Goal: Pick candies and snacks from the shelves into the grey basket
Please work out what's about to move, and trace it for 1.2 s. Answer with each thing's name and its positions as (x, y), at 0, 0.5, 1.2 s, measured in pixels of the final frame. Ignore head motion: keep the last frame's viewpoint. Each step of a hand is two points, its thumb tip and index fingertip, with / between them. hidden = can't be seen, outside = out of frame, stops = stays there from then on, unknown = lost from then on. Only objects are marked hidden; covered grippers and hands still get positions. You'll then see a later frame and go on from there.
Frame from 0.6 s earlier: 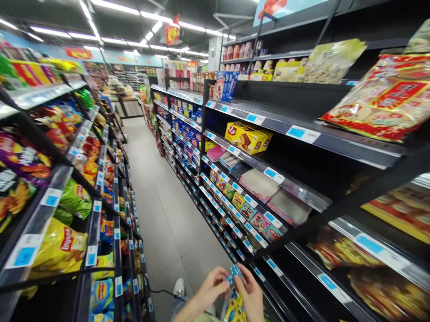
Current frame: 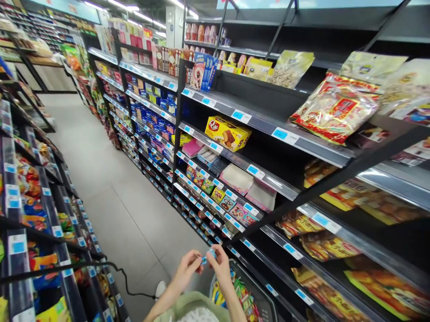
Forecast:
blue wrapped lollipop: (210, 256) (170, 241) (145, 189)
left hand: (203, 256)/(203, 259) (164, 243)/(166, 246) (136, 193)/(138, 197)
right hand: (208, 252)/(210, 250) (171, 239)/(173, 237) (145, 186)/(146, 187)

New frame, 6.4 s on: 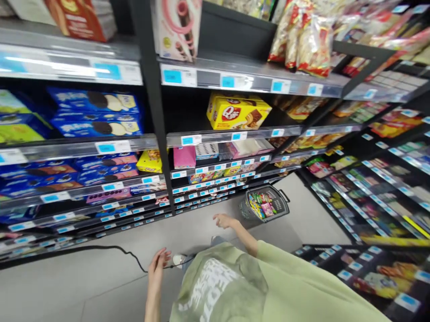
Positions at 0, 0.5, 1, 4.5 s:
left hand: (165, 251)/(166, 248) (215, 223)/(210, 223) (273, 224)/(268, 225) (264, 212)/(261, 212)
right hand: (217, 223)/(213, 220) (234, 240)/(230, 237) (274, 235)/(268, 231) unknown

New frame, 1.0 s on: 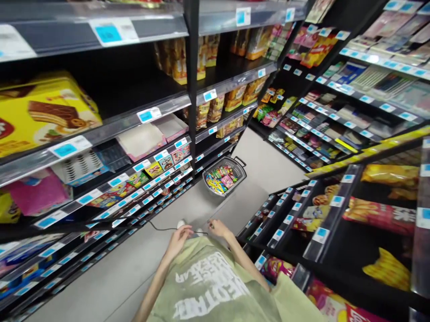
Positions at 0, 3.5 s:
left hand: (190, 229)/(192, 228) (221, 192)/(219, 191)

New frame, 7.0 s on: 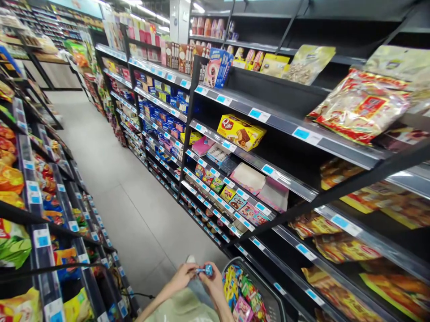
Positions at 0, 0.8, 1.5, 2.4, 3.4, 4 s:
blue wrapped lollipop: (208, 269) (187, 212) (186, 194) (170, 172) stops
left hand: (201, 272)/(201, 275) (180, 212)/(181, 216) (182, 194)/(183, 202) (165, 171)/(166, 177) stops
right hand: (202, 273)/(205, 266) (182, 214)/(182, 207) (184, 195)/(182, 190) (165, 173)/(165, 172) (169, 171)/(172, 168) (170, 170)/(167, 165)

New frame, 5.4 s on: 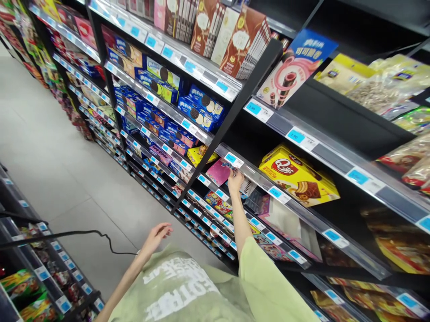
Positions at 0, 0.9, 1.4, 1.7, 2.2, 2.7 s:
left hand: (170, 226)/(172, 226) (163, 232)/(165, 232) (163, 230)/(165, 230) (174, 253)/(176, 256) (174, 259)/(180, 260) (178, 257)/(176, 262)

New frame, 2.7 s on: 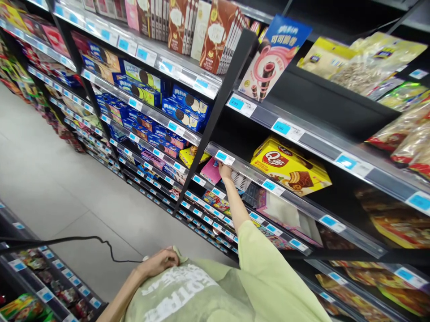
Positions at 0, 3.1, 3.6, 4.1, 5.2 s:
left hand: (179, 263)/(178, 268) (279, 321)/outside (292, 313)/(288, 315) unknown
right hand: (220, 162)/(219, 162) outside outside outside outside

